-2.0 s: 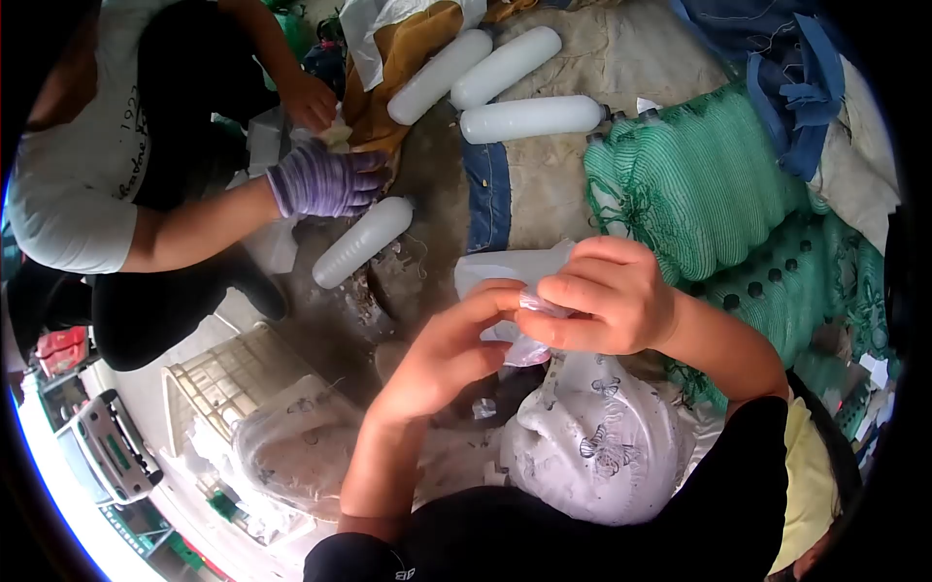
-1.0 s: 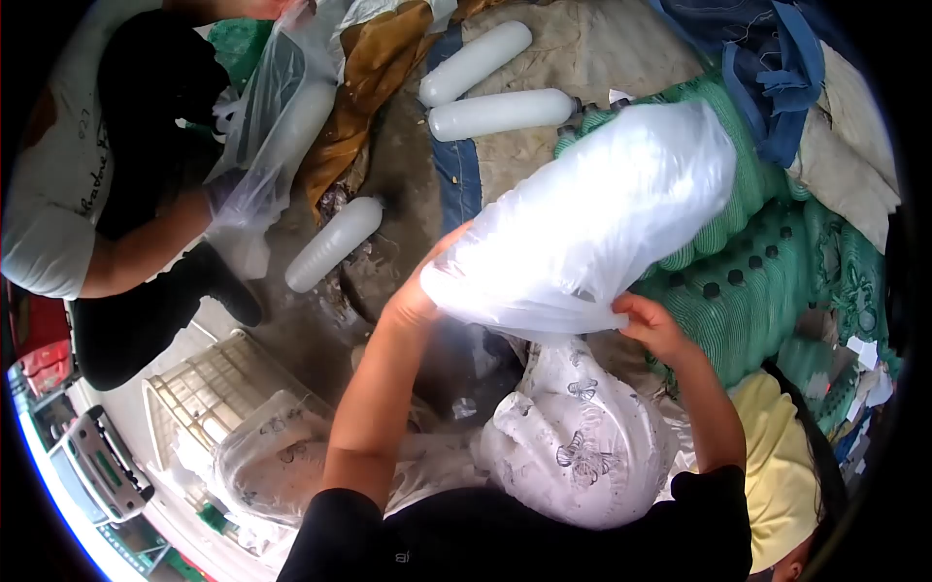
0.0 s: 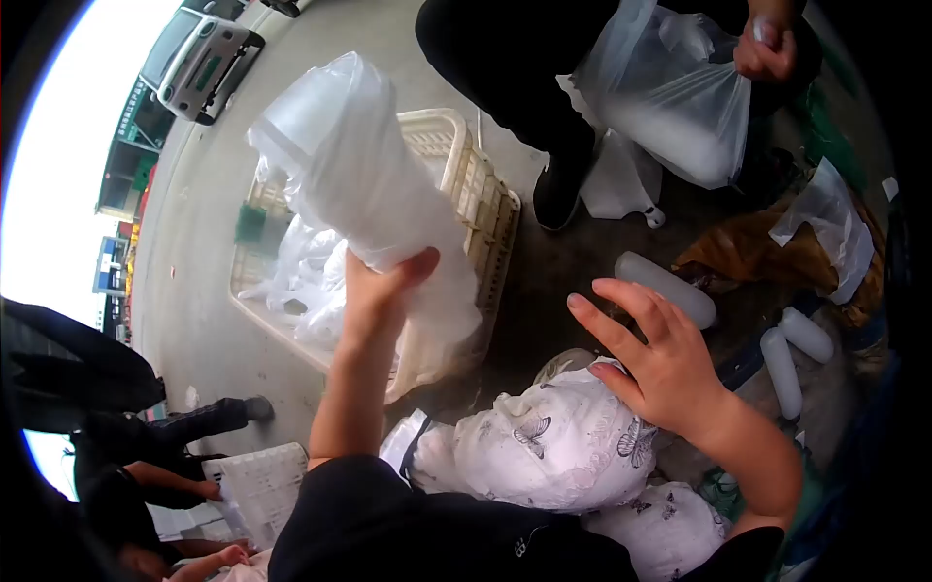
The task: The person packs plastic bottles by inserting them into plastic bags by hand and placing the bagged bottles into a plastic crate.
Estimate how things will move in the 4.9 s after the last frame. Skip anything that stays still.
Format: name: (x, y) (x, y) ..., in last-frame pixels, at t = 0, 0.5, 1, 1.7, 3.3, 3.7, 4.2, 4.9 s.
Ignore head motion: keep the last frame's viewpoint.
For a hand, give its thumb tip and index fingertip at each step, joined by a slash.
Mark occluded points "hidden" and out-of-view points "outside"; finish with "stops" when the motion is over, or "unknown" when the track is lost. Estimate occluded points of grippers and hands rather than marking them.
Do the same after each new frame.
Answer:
white bottle wrapped in a plastic bag: (364, 189) (354, 253) hidden hidden hidden hidden hidden hidden
white plastic bottle with dark cap: (782, 372) (782, 372) (782, 372) (782, 372) (782, 372) (782, 372) (783, 372) (721, 401)
translucent plastic bag: (619, 178) (619, 178) (637, 162) (715, 225) (780, 401) (761, 415) (732, 401) (722, 389)
left hand: (432, 259)/(415, 196) (322, 258)/(297, 237) (624, 200)/(621, 188) (662, 141)/(658, 157) (774, 435)/(774, 408) (709, 352)/(713, 321) (722, 390)/(722, 372) (706, 321)/(707, 320)
right hand: (603, 368)/(584, 306) (707, 366)/(710, 343) (690, 379)/(689, 367) (727, 246)/(725, 234) (761, 433)/(761, 428) (790, 445)/(787, 447) (776, 383)/(792, 361) (715, 418)/(734, 390)

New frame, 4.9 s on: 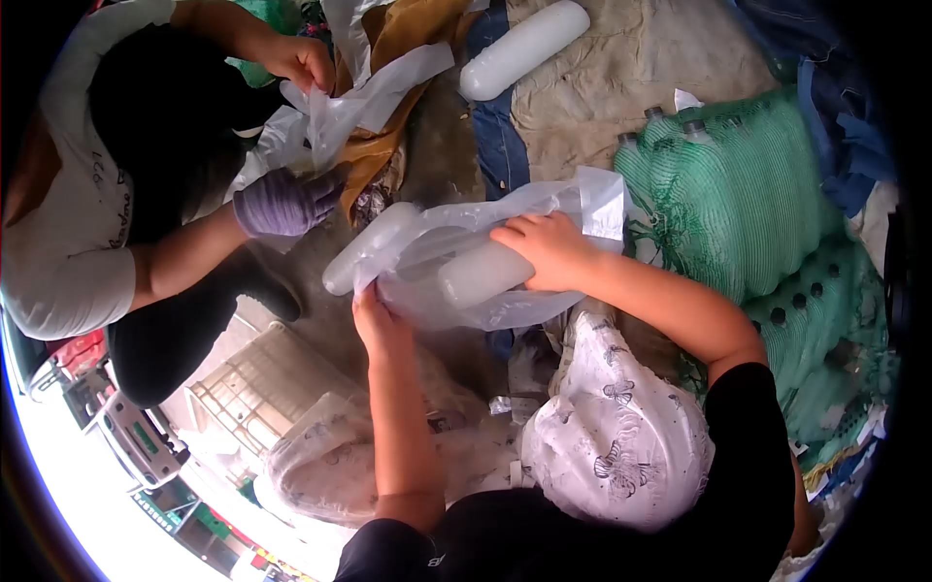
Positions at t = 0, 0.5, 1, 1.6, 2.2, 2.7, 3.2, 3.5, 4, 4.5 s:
white plastic bottle with dark cap: (502, 263) (475, 276) (497, 268) (570, 221) (525, 283) (160, 367) (232, 443) (212, 462) hidden hidden
translucent plastic bag: (488, 255) (471, 281) (493, 265) (577, 214) (524, 284) (154, 377) (230, 443) (210, 461) hidden hidden
translucent plastic bag: (275, 199) (275, 199) (275, 199) (275, 199) (275, 199) (275, 199) (275, 199) (275, 199) (270, 180) (247, 198)
left hand: (371, 271)/(383, 254) (327, 308)/(335, 279) (465, 304)/(431, 215) (531, 238)/(522, 200) (451, 290)/(502, 260) (252, 486)/(211, 360) (251, 466)/(227, 466) (223, 447)/(201, 445) (288, 168)/(281, 171) (223, 203)/(230, 176)
right hand: (520, 281)/(499, 239) (715, 318)/(701, 301) (544, 295)/(536, 292) (619, 334)/(616, 339) (607, 290)/(582, 232) (286, 431)/(249, 348) (424, 342)/(404, 312) (401, 418)/(406, 396) (456, 289)/(447, 271) (358, 221)/(335, 200)

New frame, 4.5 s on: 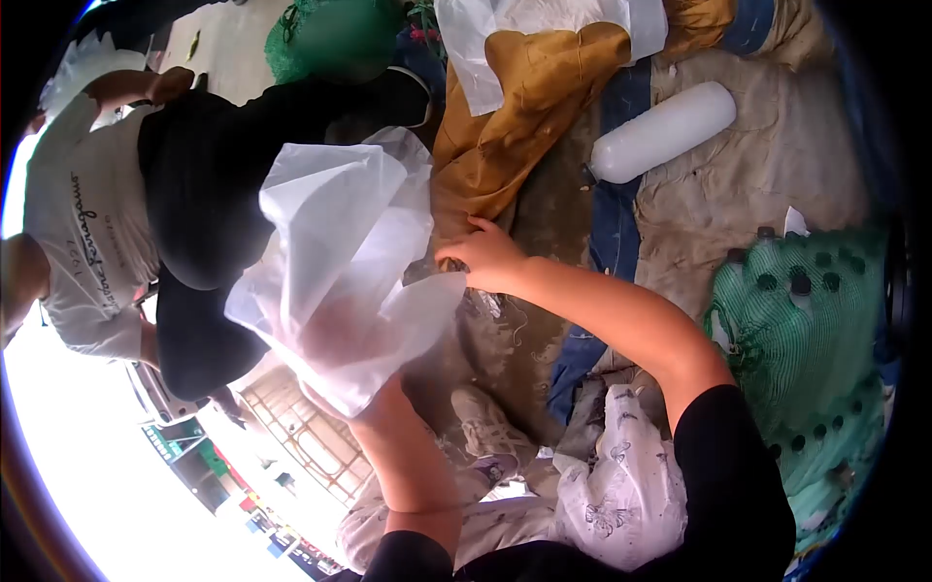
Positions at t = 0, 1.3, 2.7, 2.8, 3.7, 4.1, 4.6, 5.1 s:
white plastic bottle with dark cap: (663, 132) (663, 132) (663, 132) (663, 132) (659, 134) (669, 133) (536, 312) (613, 261)
translucent plastic bag: (342, 269) (413, 403) (482, 325) (501, 320) (625, 277) (598, 285) (554, 256) (549, 309)
translucent plastic bag: (396, 167) (478, 179) (480, 221) stops
left hand: (325, 305)/(330, 266) (357, 434)/(373, 382) (408, 331)/(426, 308) (391, 345)/(392, 330) (573, 313)/(558, 291) (557, 333)/(539, 321) (493, 342)/(491, 320) (440, 366)/(444, 360)
right hand: (452, 282)/(430, 254) (568, 240)/(568, 196) (573, 321)/(559, 309) (574, 327)/(563, 308) (675, 180)/(649, 140) (693, 172)/(690, 113) (570, 344)/(551, 298) (618, 319)/(628, 283)

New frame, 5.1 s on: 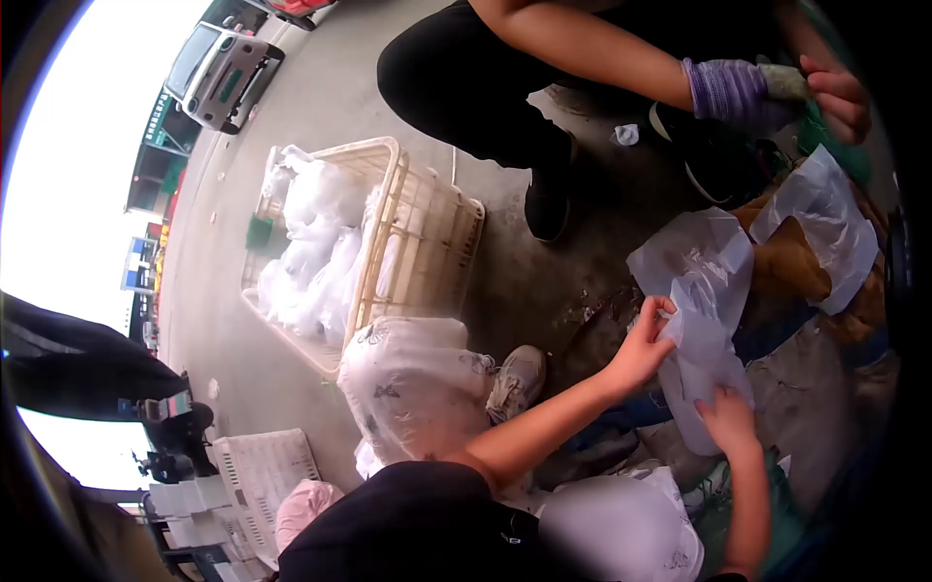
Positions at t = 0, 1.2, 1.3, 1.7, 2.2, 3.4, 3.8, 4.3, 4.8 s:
white plastic bottle with dark cap: (711, 381) (733, 456) (747, 461) (748, 444) (653, 501) (268, 224) hidden hidden hidden
translucent plastic bag: (703, 364) (719, 446) (732, 449) (738, 440) (651, 487) (270, 219) hidden hidden hidden
left hand: (672, 327)/(671, 326) (672, 419)/(700, 380) (642, 413)/(684, 357) (679, 426)/(695, 397) (579, 453)/(655, 434) (273, 249)/(252, 232) (279, 231)/(258, 217) (346, 238)/(345, 214) (656, 518)/(671, 529)
right hand: (703, 411)/(721, 398) (709, 466)/(712, 456) (711, 479)/(718, 466) (752, 499)/(761, 496) (733, 475)/(729, 460) (341, 296)/(336, 269) (338, 302)/(336, 280) (585, 478)/(603, 452) outside

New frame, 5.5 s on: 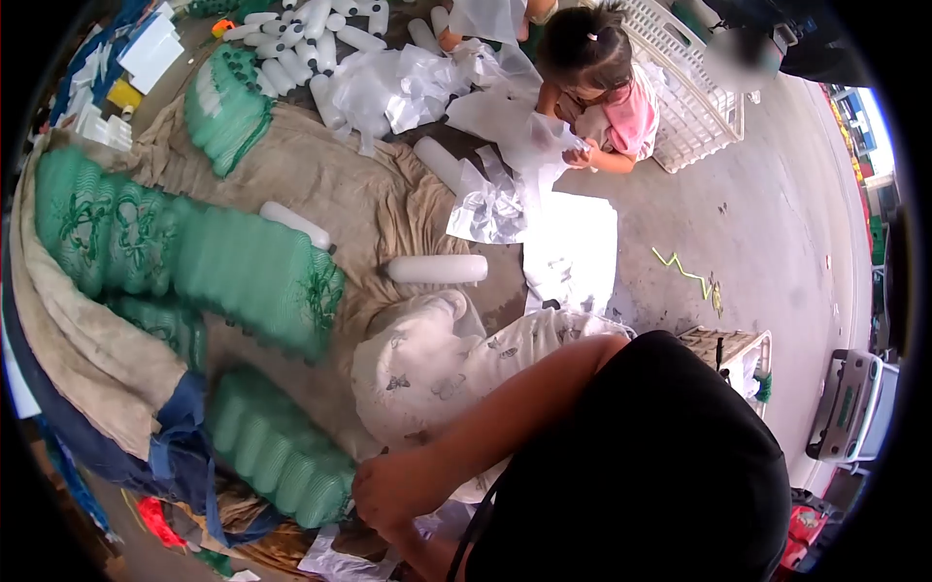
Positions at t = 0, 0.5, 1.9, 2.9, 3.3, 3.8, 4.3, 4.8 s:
left hand: (380, 477)/(369, 466) (386, 460)/(380, 452) (377, 469)/(354, 462) unknown
right hand: (397, 519)/(385, 513) (492, 486)/(470, 479) (395, 416)/(360, 412) unknown

